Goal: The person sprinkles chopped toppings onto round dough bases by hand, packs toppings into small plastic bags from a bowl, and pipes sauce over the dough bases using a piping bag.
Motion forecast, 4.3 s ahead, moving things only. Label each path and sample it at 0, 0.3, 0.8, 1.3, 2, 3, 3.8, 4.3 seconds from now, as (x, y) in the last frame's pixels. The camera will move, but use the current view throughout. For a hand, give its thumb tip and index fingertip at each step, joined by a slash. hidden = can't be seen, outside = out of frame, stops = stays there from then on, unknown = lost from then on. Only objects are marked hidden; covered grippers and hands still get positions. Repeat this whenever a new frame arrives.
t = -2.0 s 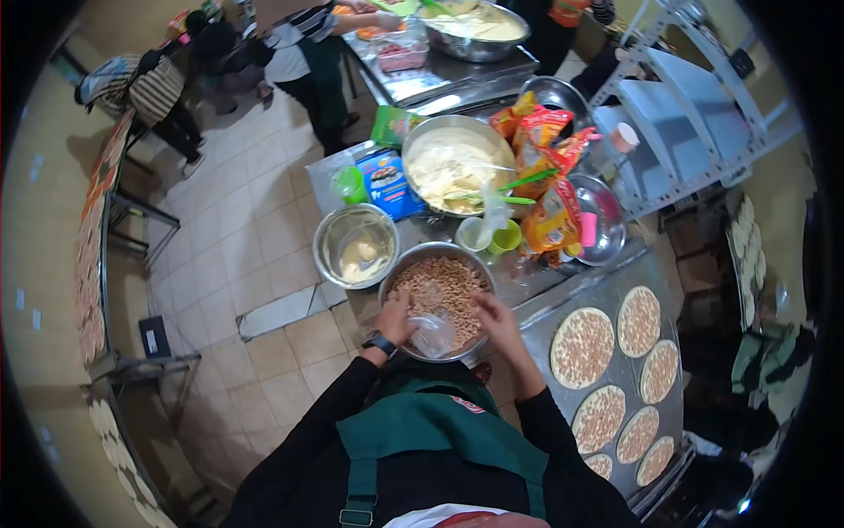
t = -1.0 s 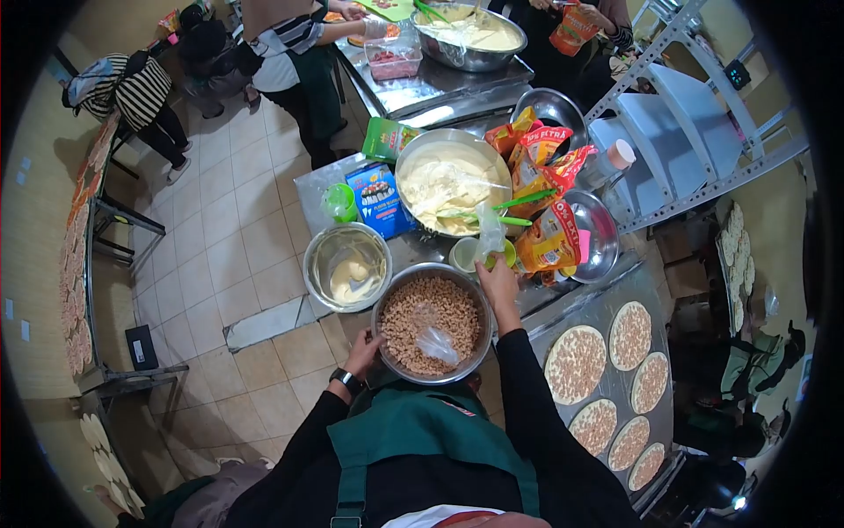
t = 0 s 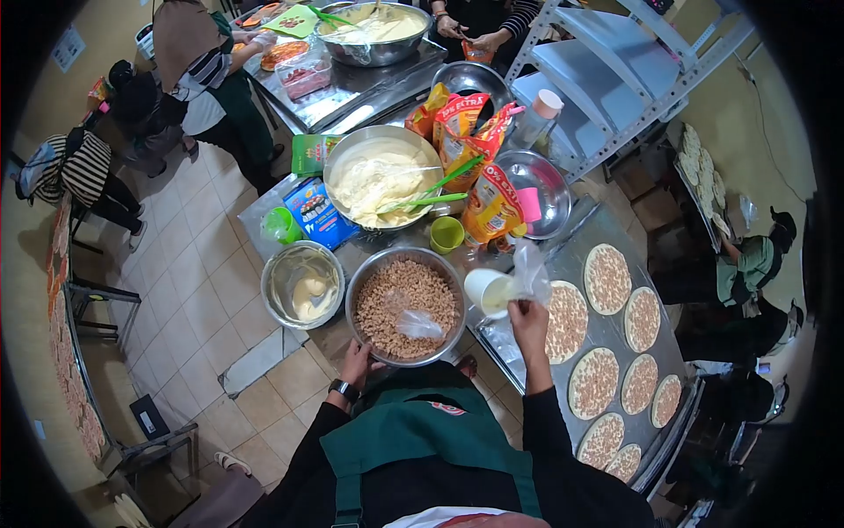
steel bowl of chopped meat topping: (406, 306) (416, 290) (408, 288) stops
white plastic cup: (488, 290) (444, 360) (369, 370) (360, 380) (360, 380) (360, 380) (351, 361) (364, 354)
clear plastic piping bag: (524, 277) (464, 333) (360, 341) (356, 368) (358, 379) (365, 370) (364, 358) (360, 353)
left hand: (370, 342)/(369, 333) (380, 331)/(379, 326) (366, 354)/(353, 348) (358, 379)/(343, 363) (352, 384)/(341, 375) (336, 361)/(342, 361) (330, 350)/(342, 344) (312, 361)/(325, 359)
right hand: (509, 304)/(513, 302) (469, 363)/(469, 352) (380, 367)/(381, 354) (371, 378)/(371, 366) (366, 381)/(368, 370) (392, 357)/(386, 357) (402, 370)/(399, 364) (513, 196)/(523, 182)

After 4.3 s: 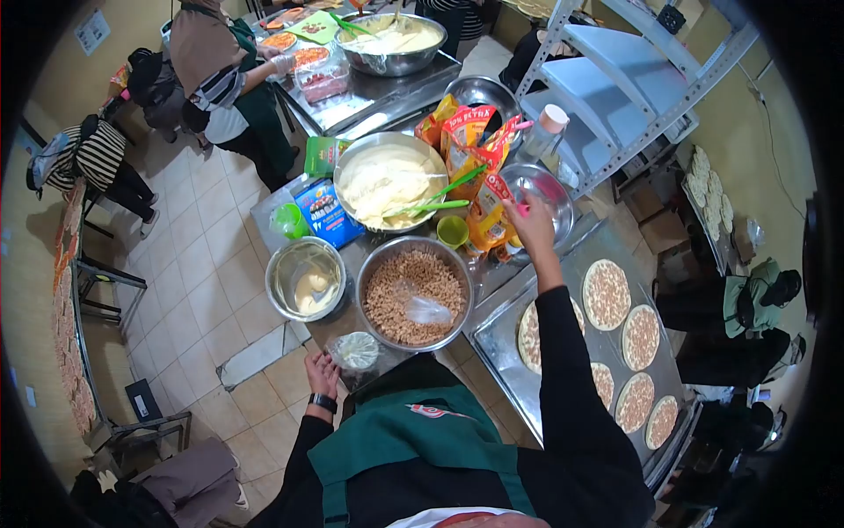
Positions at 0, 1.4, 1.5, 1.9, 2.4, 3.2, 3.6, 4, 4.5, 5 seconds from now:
orange and red mayonnaise pouch: (492, 214) (391, 381) (370, 393) (360, 352) (389, 359) (383, 376) (356, 399) stops
left hand: (308, 353)/(321, 353) (340, 460)/(369, 412) (319, 464)/(356, 422) (298, 438)/(314, 392) (315, 447)/(326, 390) (329, 438)/(340, 391) (319, 431)/(335, 397) (335, 417)/(343, 388) (326, 384)/(345, 386) (326, 386)/(345, 387)
right hand: (510, 203)/(522, 191) (316, 412)/(316, 395) (293, 437)/(299, 383) (293, 469)/(321, 412) (310, 455)/(329, 422) (365, 457)/(402, 406) (360, 424)/(356, 401) (330, 418)/(336, 392) (334, 404)/(336, 388) (334, 404)/(334, 389)

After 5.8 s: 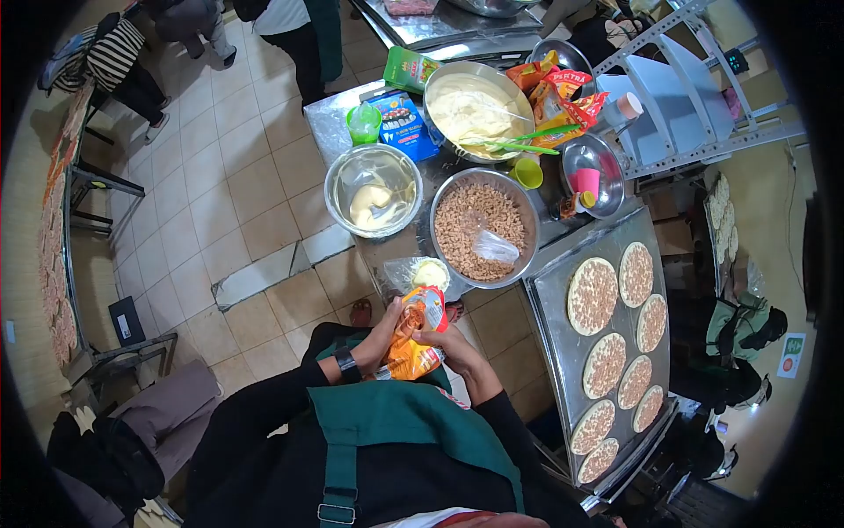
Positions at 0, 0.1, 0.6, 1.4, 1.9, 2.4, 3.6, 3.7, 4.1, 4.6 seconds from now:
orange and red mayonnaise pouch: (413, 334) (414, 334) (419, 334) (420, 338) (418, 337) (420, 337) (430, 335) stops
left hand: (400, 299)/(425, 313) (404, 304)/(422, 316) (411, 310)/(425, 317) (420, 311)/(432, 317) (435, 308)/(446, 321) (434, 305)/(448, 319) (449, 305)/(450, 305) (446, 303)/(450, 307) (442, 299)/(451, 310) (436, 296)/(452, 304)
right hand: (417, 336)/(411, 317) (418, 335)/(411, 317) (422, 335)/(413, 315) (425, 338)/(417, 320) (424, 332)/(426, 323) (427, 329)/(433, 321) (432, 328)/(441, 323) (433, 326)/(442, 322) (435, 323)/(442, 318) (436, 323)/(441, 315)

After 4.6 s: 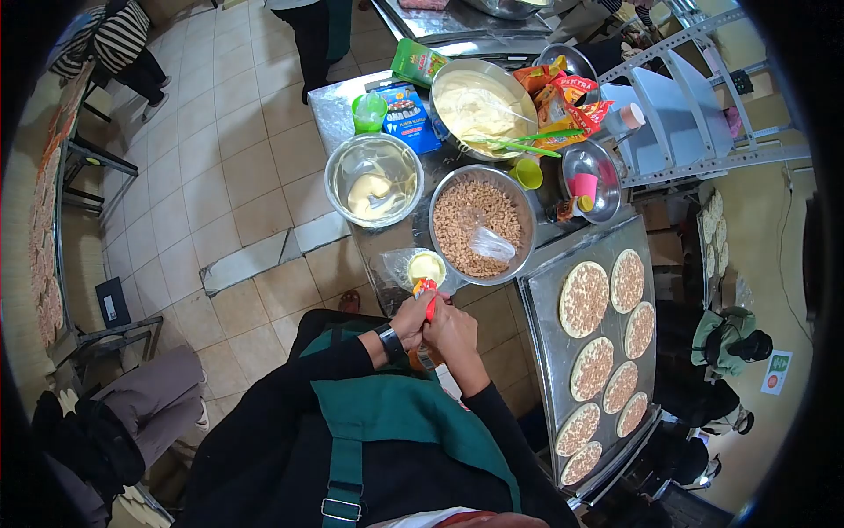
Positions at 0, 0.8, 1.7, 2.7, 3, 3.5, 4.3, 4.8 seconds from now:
orange and red mayonnaise pouch: (423, 329) (467, 324) (620, 193) (577, 171) stops
left hand: (432, 289)/(447, 298) (442, 362)/(451, 328) (423, 260)/(417, 242) (359, 271)/(361, 271) (373, 258)/(385, 263) (388, 261)/(396, 265) (396, 243)/(405, 248) (409, 255)/(410, 257)
right hand: (431, 316)/(436, 309) (482, 335)/(489, 317) (657, 197)/(654, 192) (597, 153)/(615, 158) (606, 162)/(631, 161) (454, 283)/(432, 285) (484, 269)/(473, 266) (433, 281)/(444, 265)

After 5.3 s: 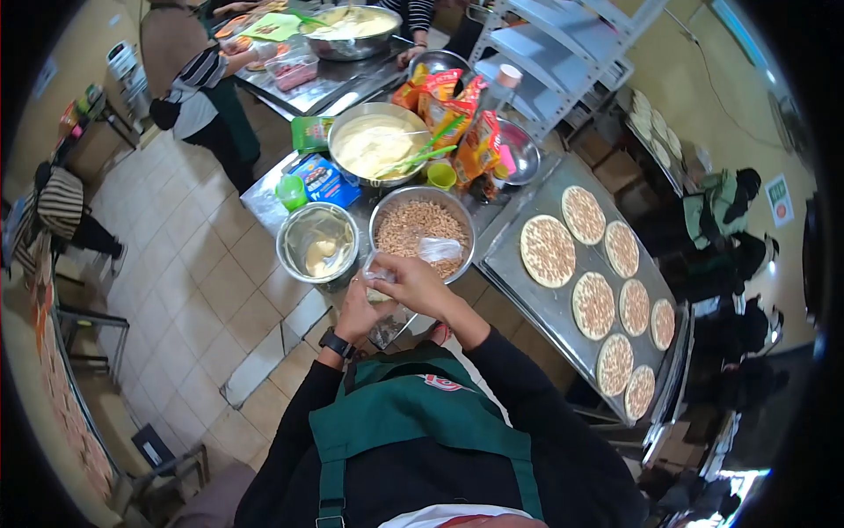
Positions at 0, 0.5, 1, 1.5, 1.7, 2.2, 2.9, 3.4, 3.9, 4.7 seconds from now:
clear plastic piping bag: (377, 281) (383, 242) (572, 307) (669, 351) (679, 363) (686, 390) (682, 381) (682, 384) (681, 389) (675, 391)
left hand: (397, 304)/(379, 269) (377, 258)/(390, 253) (576, 314)/(589, 291) (664, 373)/(675, 368) (668, 380)/(682, 382) (679, 408)/(689, 404) (681, 400)/(688, 394) (682, 402)/(687, 397) (683, 405)/(687, 399) (679, 410)/(682, 404)
right hand: (372, 284)/(374, 271) (418, 275)/(432, 202) (527, 325)/(558, 287) (647, 337)/(672, 346) (666, 344)/(678, 353) (680, 378)/(682, 378) (675, 371)/(672, 372) (673, 376)/(672, 376) (673, 382)/(672, 381) (666, 383)/(660, 383)

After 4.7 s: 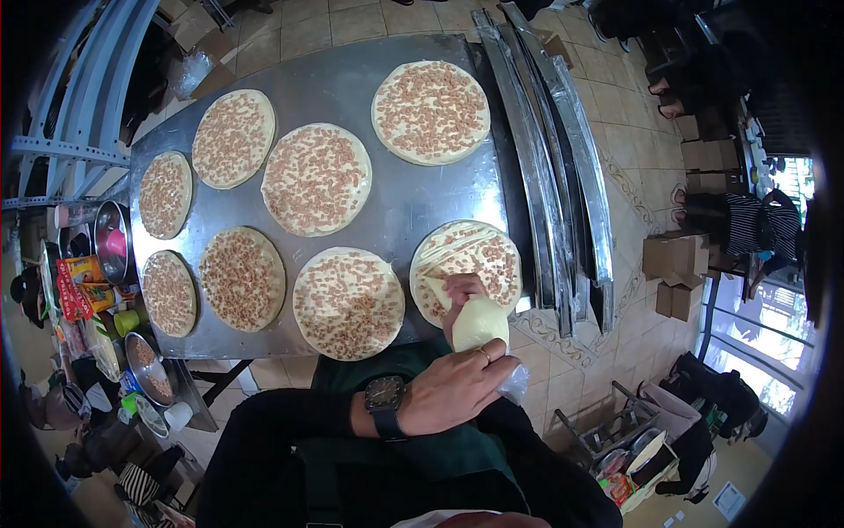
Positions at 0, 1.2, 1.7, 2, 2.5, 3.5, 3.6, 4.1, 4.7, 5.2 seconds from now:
clear plastic piping bag: (479, 326) (481, 346) (499, 346) (535, 328) (513, 354) (517, 374) (522, 369) (524, 375) (535, 373) (502, 371)
left hand: (499, 394)/(515, 365) (505, 407)/(521, 380) (511, 410)/(535, 385) (522, 396)/(548, 371) (513, 415)/(534, 398) (523, 431)/(548, 413) (521, 430)/(547, 412) (529, 431)/(545, 419) (535, 431)/(557, 412) (492, 422)/(516, 398)
right hand: (462, 294)/(452, 294) (457, 309)/(453, 317) (477, 313)/(473, 317) (528, 287)/(525, 292) (499, 315)/(495, 321) (495, 339)/(495, 346) (509, 326)/(509, 335) (509, 339)/(506, 344) (524, 337)/(521, 341) (471, 379)/(500, 336)

